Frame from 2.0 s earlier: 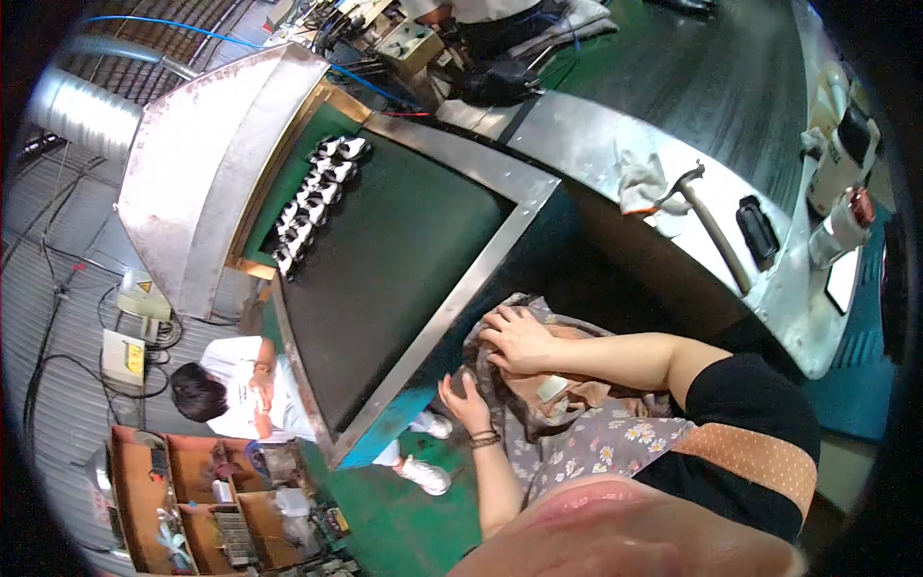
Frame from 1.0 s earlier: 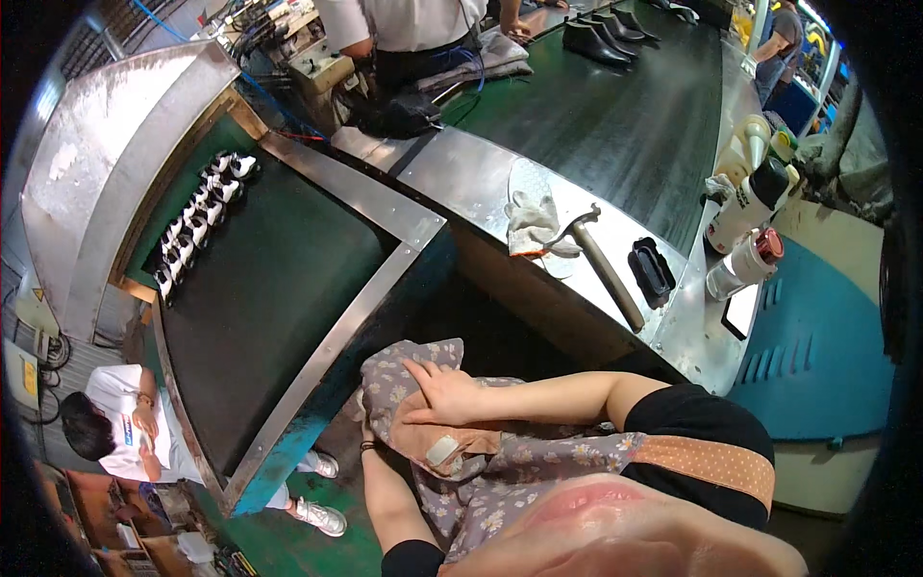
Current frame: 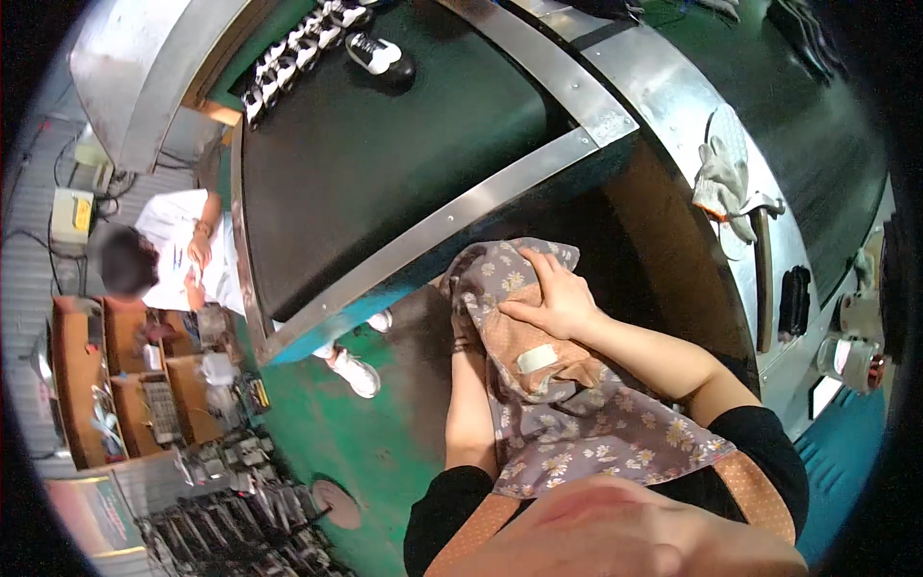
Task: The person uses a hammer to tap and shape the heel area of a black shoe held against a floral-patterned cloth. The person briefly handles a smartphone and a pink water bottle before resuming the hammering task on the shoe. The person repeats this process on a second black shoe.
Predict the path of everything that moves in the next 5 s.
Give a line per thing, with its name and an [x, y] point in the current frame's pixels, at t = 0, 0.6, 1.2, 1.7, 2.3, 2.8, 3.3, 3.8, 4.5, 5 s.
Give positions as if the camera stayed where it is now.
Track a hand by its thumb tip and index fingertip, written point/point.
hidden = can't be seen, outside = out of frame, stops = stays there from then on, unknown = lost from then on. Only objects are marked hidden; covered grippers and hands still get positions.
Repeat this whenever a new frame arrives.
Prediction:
black and white shoe: [379, 58] [379, 58] [371, 62] [407, 109] [432, 287] [559, 361] [537, 348] [543, 351] [536, 352] [540, 358]
wooden-handled hammer: [763, 264] [763, 264] [763, 264] [763, 264] [763, 264] [763, 264] [764, 216] [789, 261] [639, 413] [582, 428]
left hand: [473, 280]/[491, 268] [416, 155]/[394, 138] [387, 84]/[386, 64] [422, 157]/[384, 112] [480, 367]/[450, 279] [532, 425]/[557, 363] [562, 397]/[504, 334] [569, 392]/[514, 341] [558, 386]/[510, 339] [552, 399]/[518, 350]
right hand: [507, 308]/[525, 248] [503, 314]/[516, 262] [511, 312]/[522, 263] [516, 299]/[530, 259] [531, 296]/[554, 250] [679, 281]/[684, 264] [763, 235]/[777, 211] [782, 263]/[781, 234] [642, 410]/[596, 417] [627, 426]/[566, 443]

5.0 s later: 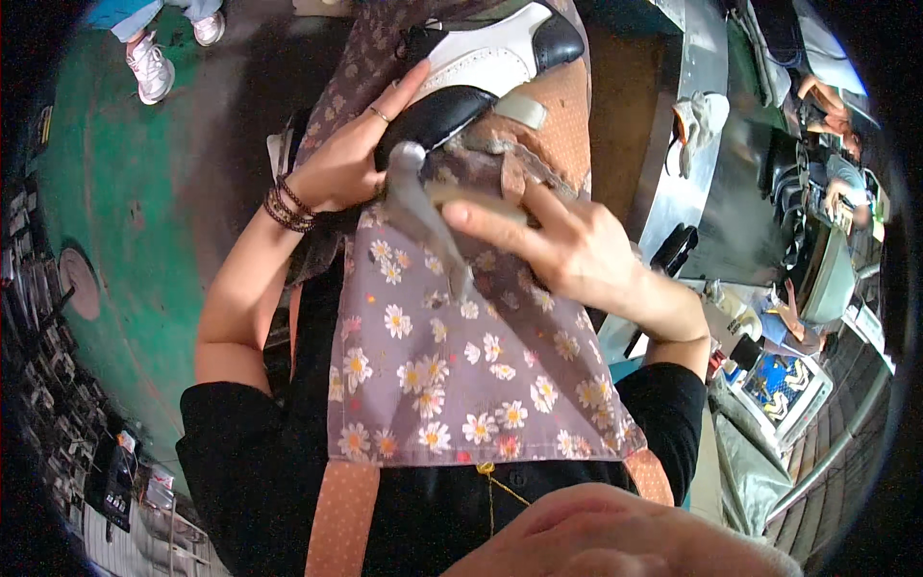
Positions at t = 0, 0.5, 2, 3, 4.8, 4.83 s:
black and white shoe: [479, 72] [475, 73] [477, 67] [470, 70] [546, 52] [548, 50]
wooden-handled hammer: [461, 213] [457, 253] [561, 173] [458, 243] [572, 79] [573, 79]
left hand: [409, 159]/[424, 59] [413, 158]/[422, 57] [439, 149]/[412, 51] [416, 150]/[400, 49] [461, 100]/[482, 13] [462, 98]/[483, 12]
right hand: [523, 244]/[452, 220] [516, 252]/[451, 252] [570, 208]/[548, 167] [514, 255]/[462, 263] [616, 159]/[627, 97] [608, 155]/[612, 96]

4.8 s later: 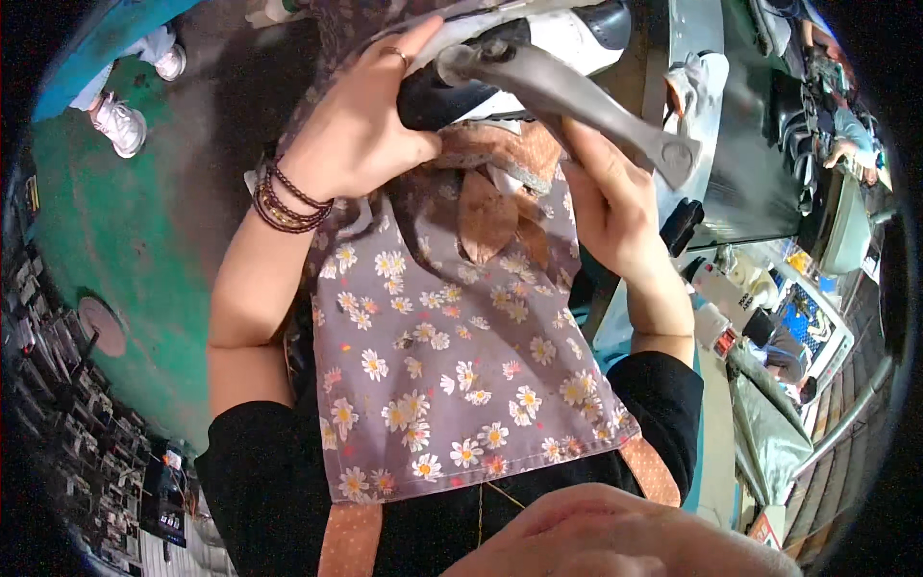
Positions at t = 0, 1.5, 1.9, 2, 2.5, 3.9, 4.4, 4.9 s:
black and white shoe: [516, 55] [542, 60] [551, 60] [545, 67] [528, 76] [566, 46] [581, 62] [601, 73]
wooden-handled hammer: [545, 95] [649, 194] [629, 174] [541, 128] [603, 93] [550, 119] [641, 90] [616, 63]
left hand: [430, 126]/[435, 23] [465, 130]/[478, 29] [450, 144]/[480, 24] [432, 138]/[465, 25] [410, 119]/[460, 26] [406, 123]/[462, 28] [405, 128]/[451, 27] [414, 125]/[456, 27]
right hand: [592, 172]/[591, 114] [574, 222]/[571, 168] [590, 212]/[587, 181] [567, 210]/[549, 161] [602, 172]/[614, 120] [577, 205]/[572, 157] [616, 163]/[644, 95] [621, 154]/[630, 90]

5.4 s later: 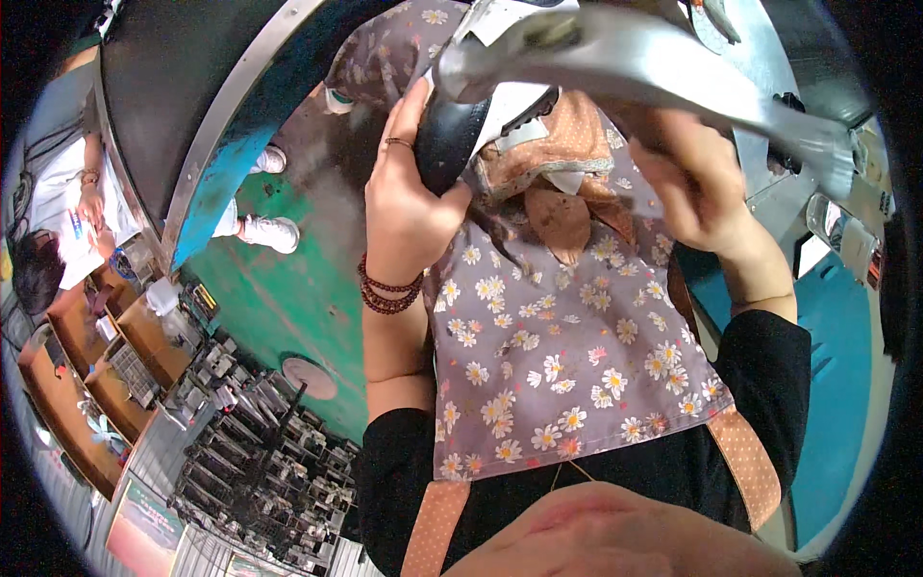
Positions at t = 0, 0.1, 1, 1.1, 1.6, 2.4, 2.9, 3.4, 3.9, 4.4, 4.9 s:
black and white shoe: [486, 94] [505, 69] [514, 64] [514, 69] [498, 67] [155, 92] [106, 87] [101, 60] stops
wooden-handled hammer: [613, 65] [550, 95] [565, 151] [562, 184] [581, 89] [592, 185] [623, 261] [576, 195] [523, 126] [533, 117] [535, 121]
left hand: [451, 179]/[421, 92] [454, 176]/[425, 87] [473, 172]/[443, 88] [473, 172]/[446, 84] [458, 186]/[422, 87] [162, 158]/[200, 119] [117, 109]/[129, 95] [210, 29]/[188, 28] [276, 33]/[232, 20] [255, 37]/[257, 40] [266, 37]/[268, 37]
right hand: [622, 153]/[586, 98] [605, 155]/[564, 110] [612, 187]/[580, 157] [615, 198]/[576, 165] [633, 140]/[598, 84] [614, 226]/[597, 173] [639, 297]/[625, 239] [597, 233]/[579, 179] [541, 173]/[532, 109] [541, 155]/[533, 99] [536, 167]/[547, 95]

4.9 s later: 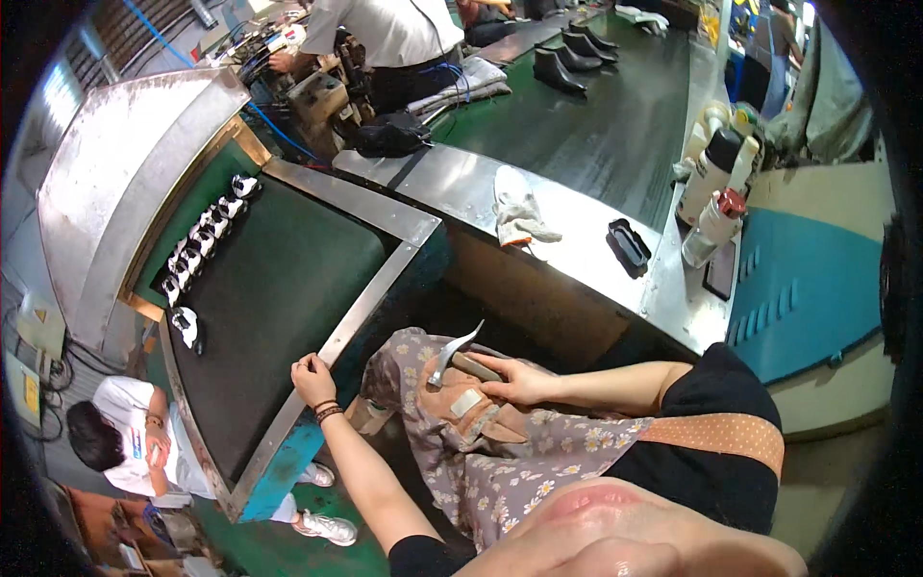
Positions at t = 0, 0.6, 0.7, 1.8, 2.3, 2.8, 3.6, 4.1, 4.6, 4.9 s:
left hand: [313, 355]/[313, 356] [308, 357]/[307, 358] [305, 359]/[305, 359] [312, 367]/[310, 365] [298, 363]/[296, 363] [302, 360]/[298, 367] [307, 351]/[309, 345] [280, 371]/[278, 383] [321, 388]/[298, 384] [329, 379]/[304, 382]
right hand: [481, 388]/[469, 349] [474, 392]/[464, 355] [473, 393]/[462, 356] [481, 393]/[468, 362] [481, 392]/[467, 360] [478, 391]/[464, 359] [489, 377]/[477, 359] [491, 370]/[478, 354] stops

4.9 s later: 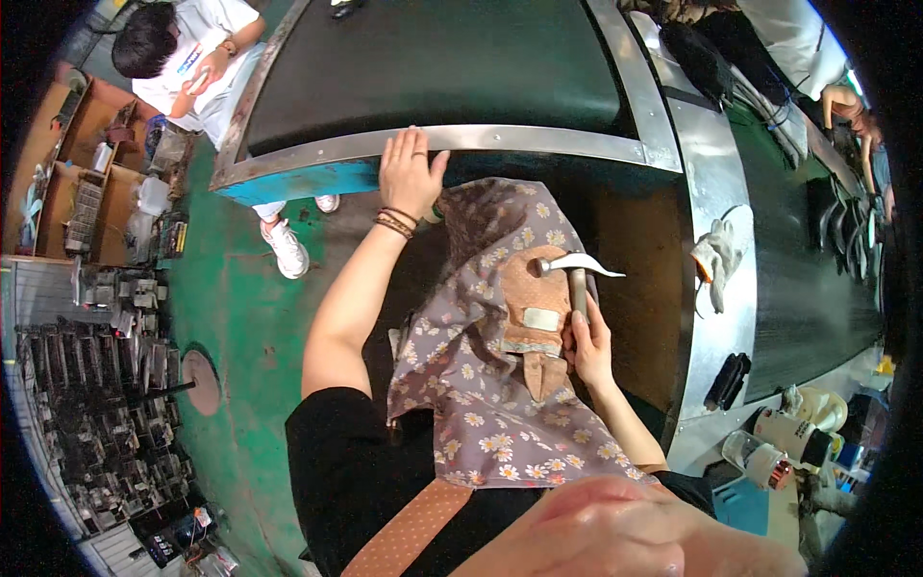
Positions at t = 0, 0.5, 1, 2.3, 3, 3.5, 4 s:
wooden-handled hammer: [578, 288] [578, 284] [577, 283] [607, 284] [573, 293] [563, 301] [578, 333]
left hand: [446, 153]/[419, 130] [453, 117]/[432, 132] [455, 156]/[447, 146] [489, 228]/[484, 224] [454, 127]/[452, 110] [482, 78]/[451, 59] [501, 20]/outside
right hand: [575, 312]/[578, 286] [574, 310]/[576, 284] [573, 308]/[575, 283] [596, 317]/[609, 283] [570, 320]/[583, 290] [560, 330]/[578, 297] [570, 358]/[585, 327]

